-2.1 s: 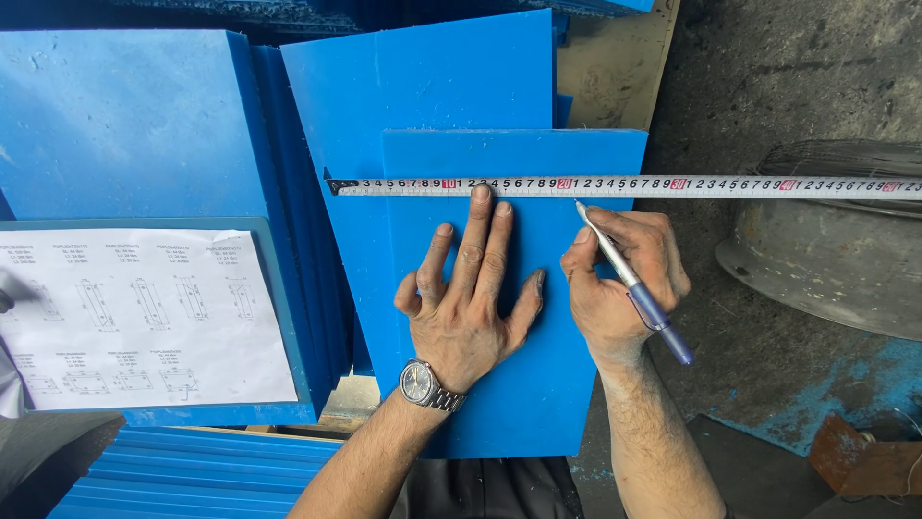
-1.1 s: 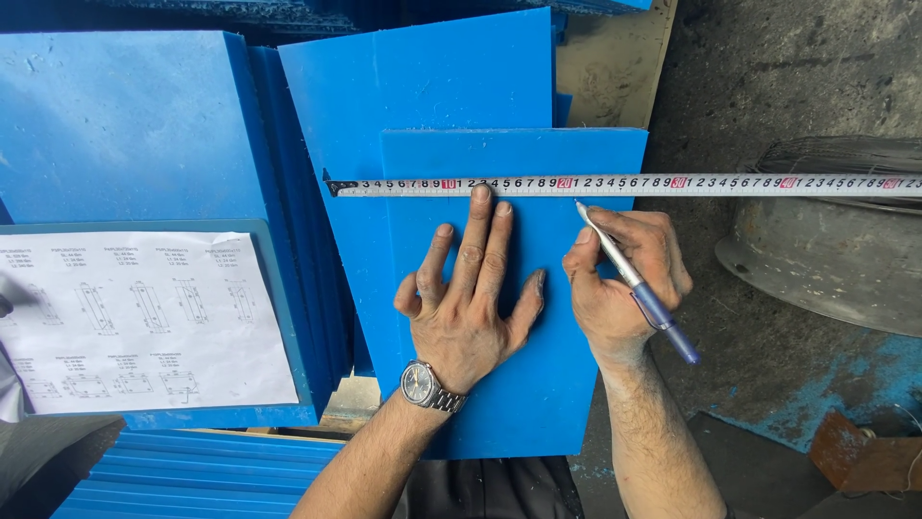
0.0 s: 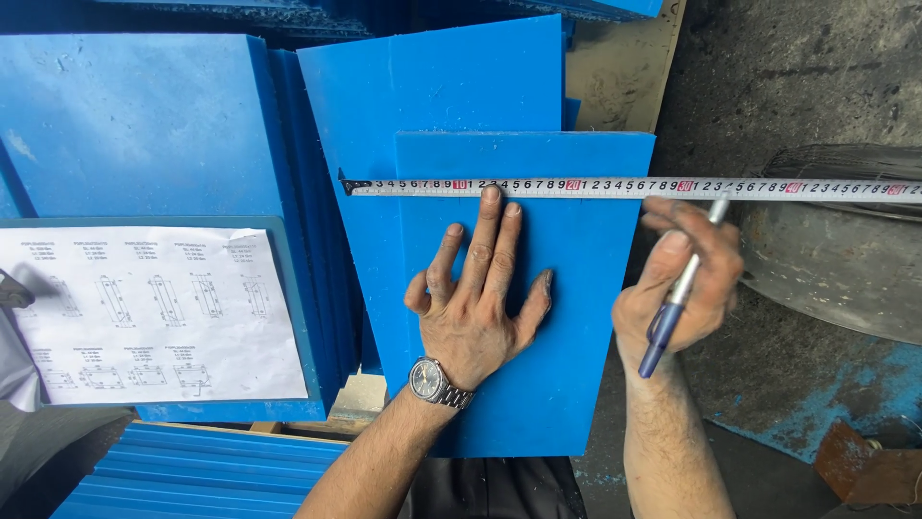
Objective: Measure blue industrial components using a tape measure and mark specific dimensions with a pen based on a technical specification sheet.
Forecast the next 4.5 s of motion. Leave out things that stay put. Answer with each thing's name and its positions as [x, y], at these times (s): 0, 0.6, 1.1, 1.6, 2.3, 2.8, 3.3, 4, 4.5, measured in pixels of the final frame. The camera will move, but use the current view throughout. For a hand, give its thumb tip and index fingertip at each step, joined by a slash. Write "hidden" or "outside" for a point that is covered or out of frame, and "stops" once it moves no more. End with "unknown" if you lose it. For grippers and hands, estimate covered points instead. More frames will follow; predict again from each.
steel tape measure blade: [628, 187] [644, 243] [603, 360] [581, 320] [579, 342] [546, 376] [537, 368] [535, 365] [542, 362]
blue and silver pen: [680, 291] [719, 296] [647, 414] [640, 370] [663, 392] [660, 364] [655, 357] [650, 355] [664, 351]
blue plastic plate: [516, 291] [516, 291] [520, 290] [488, 267] [427, 364] [413, 420] stops
left hand: [556, 272]/[513, 210] [534, 318]/[496, 262] [468, 459]/[410, 410] [455, 434]/[390, 387] [417, 427]/[366, 378] [384, 429]/[354, 394] [372, 417]/[355, 381] [360, 399]/[360, 379] [362, 393]/[366, 387]
right hand: [672, 232]/[681, 210] [665, 249]/[683, 252] [608, 383]/[618, 372] [599, 338]/[605, 336] [620, 356]/[625, 353] [612, 333]/[620, 328] [603, 330]/[615, 325] [592, 326]/[614, 324] [608, 321]/[626, 319]

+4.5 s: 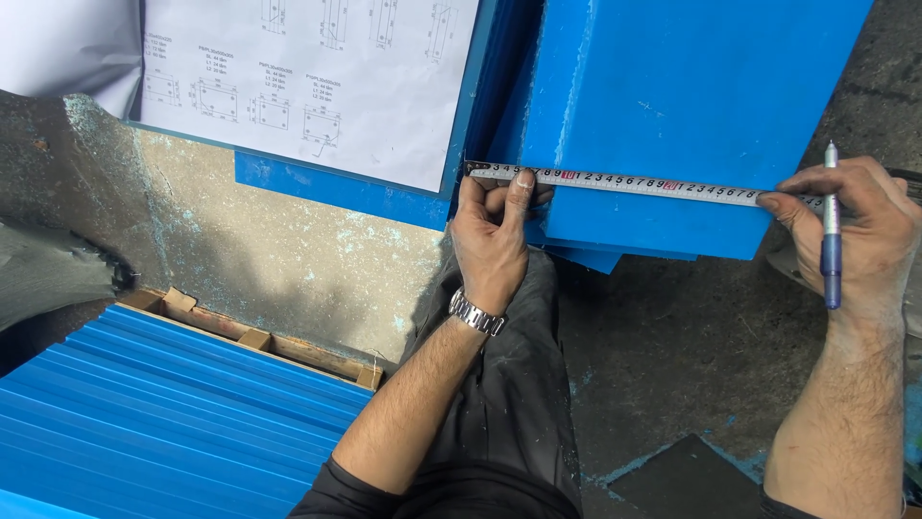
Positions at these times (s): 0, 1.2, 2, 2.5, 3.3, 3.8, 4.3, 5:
blue and silver pen: [831, 225] [834, 223] [842, 219] [846, 222] [883, 251] [721, 271] [734, 246] [648, 288]
left hand: [524, 178]/[512, 190] [542, 185]/[515, 188] [551, 190]/[524, 183] [551, 189]/[519, 182] [551, 191]/[519, 182] [551, 193]/[519, 182] [549, 190]/[516, 180] [548, 183]/[506, 179]
right hand: [760, 200]/[793, 189] [762, 192]/[796, 184] [776, 184]/[805, 177] [776, 187]/[807, 182] [863, 212]/[838, 173] [663, 241]/[698, 213] [655, 218]/[678, 203] [625, 259]/[625, 236]

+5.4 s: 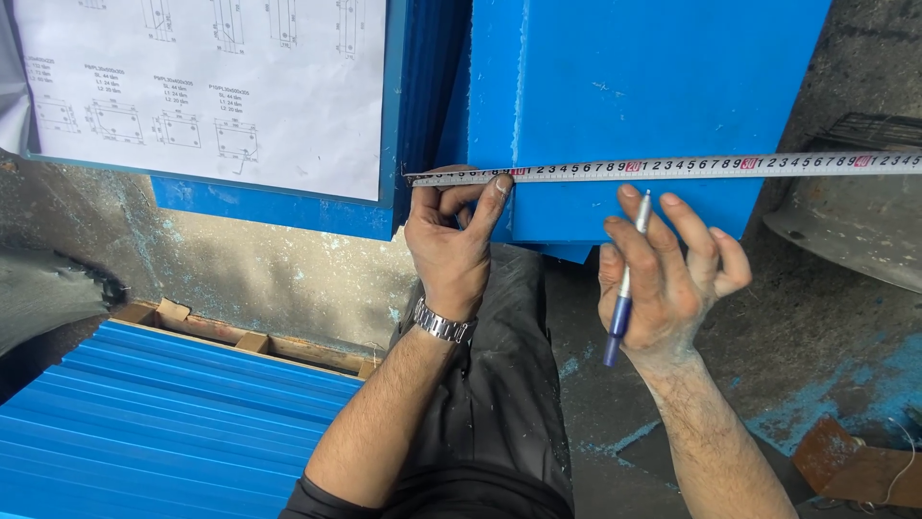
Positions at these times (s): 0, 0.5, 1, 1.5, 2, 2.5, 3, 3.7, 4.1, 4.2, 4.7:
blue and silver pen: [628, 280] [548, 331] [713, 257] [727, 225] [689, 232] [693, 225] [694, 226] [682, 224] stops
right hand: [603, 245]/[605, 223] [525, 308]/[515, 284] [657, 231]/[675, 205] [640, 222]/[663, 200] [621, 206]/[634, 196] [625, 204]/[637, 193] [626, 200]/[639, 191] [615, 195]/[627, 191] stops

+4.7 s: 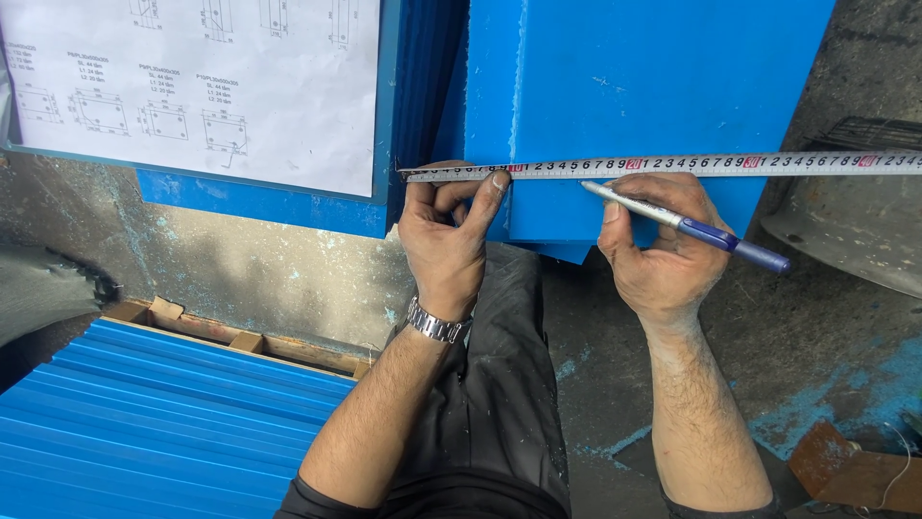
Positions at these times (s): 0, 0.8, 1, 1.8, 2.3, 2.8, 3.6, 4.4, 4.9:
steel tape measure blade: [689, 166] [689, 166] [685, 169] [729, 166] [740, 163] [740, 164] [737, 166] [732, 168] [750, 172]
blue and silver pen: [683, 225] [865, 234] [847, 188] [885, 176] [890, 172] [888, 175] [890, 175] [889, 180] outside
left hand: [501, 178]/[460, 180] [495, 187]/[461, 180] [492, 191]/[460, 182] [545, 156]/[546, 145] [550, 159]/[550, 152] [546, 158]/[547, 154] [537, 160]/[548, 151] stops
right hand: [614, 195]/[627, 192] [820, 194]/[855, 167] [766, 173]/[813, 144] [805, 162]/[843, 151] [810, 157]/[849, 148] [810, 157]/[850, 149] [808, 162]/[849, 152] [803, 172]/[842, 157] outside/[891, 138]

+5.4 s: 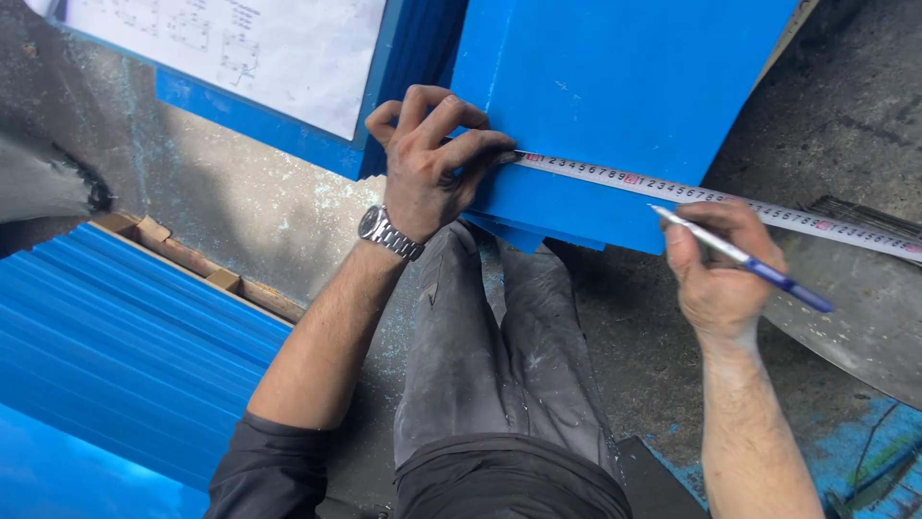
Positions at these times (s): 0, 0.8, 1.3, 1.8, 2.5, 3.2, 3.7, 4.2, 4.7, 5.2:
blue and silver pen: [740, 257] [709, 252] [710, 251] [707, 251] [704, 251] [705, 249] [706, 251] [713, 256] [782, 241] [776, 222]
right hand: [668, 226]/[686, 212] [650, 221]/[664, 204] [651, 220]/[664, 203] [647, 218]/[659, 202] [643, 220]/[658, 203] [647, 219]/[659, 201] [645, 221]/[657, 207] [652, 222]/[664, 207] [740, 203]/[773, 182] [717, 213]/[750, 177]

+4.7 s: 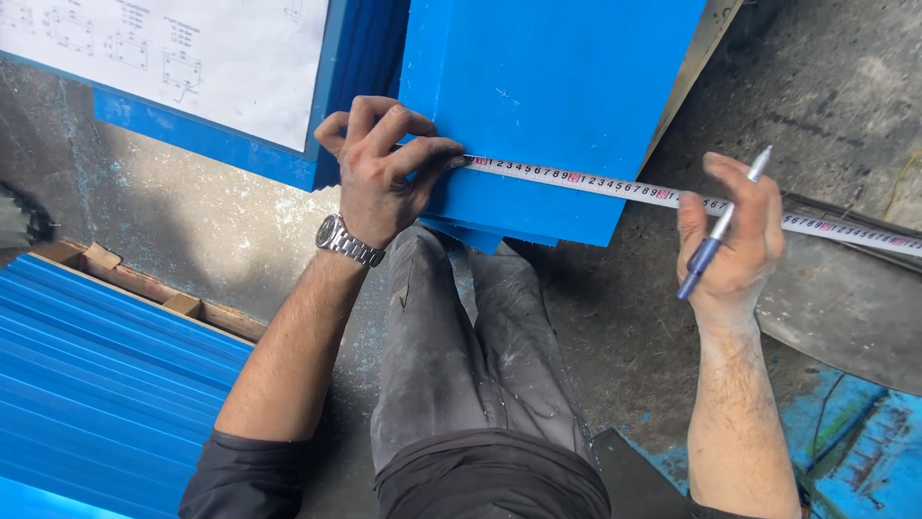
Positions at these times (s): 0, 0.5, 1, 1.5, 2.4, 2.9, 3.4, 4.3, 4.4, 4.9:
steel tape measure blade: [619, 189] [619, 175] [649, 170] [616, 178] [622, 220] [616, 230] [606, 225] [599, 217] stops
blue and silver pen: [725, 222] [721, 206] [754, 195] [744, 204] [719, 238] [707, 260] [708, 256] [710, 247] stops
left hand: [458, 146]/[458, 143] [451, 145]/[461, 132] [458, 144]/[467, 130] [414, 147]/[408, 125] [377, 193]/[317, 161] [511, 220]/[447, 189] [541, 218]/[440, 190] [547, 215]/[441, 192] stops
right hand: [685, 189]/[711, 169] [668, 202]/[694, 166] [718, 193]/[732, 157] [691, 215]/[708, 170] [667, 232]/[678, 213] [660, 254]/[676, 230] [659, 252]/[674, 226] [661, 247]/[673, 218] stops

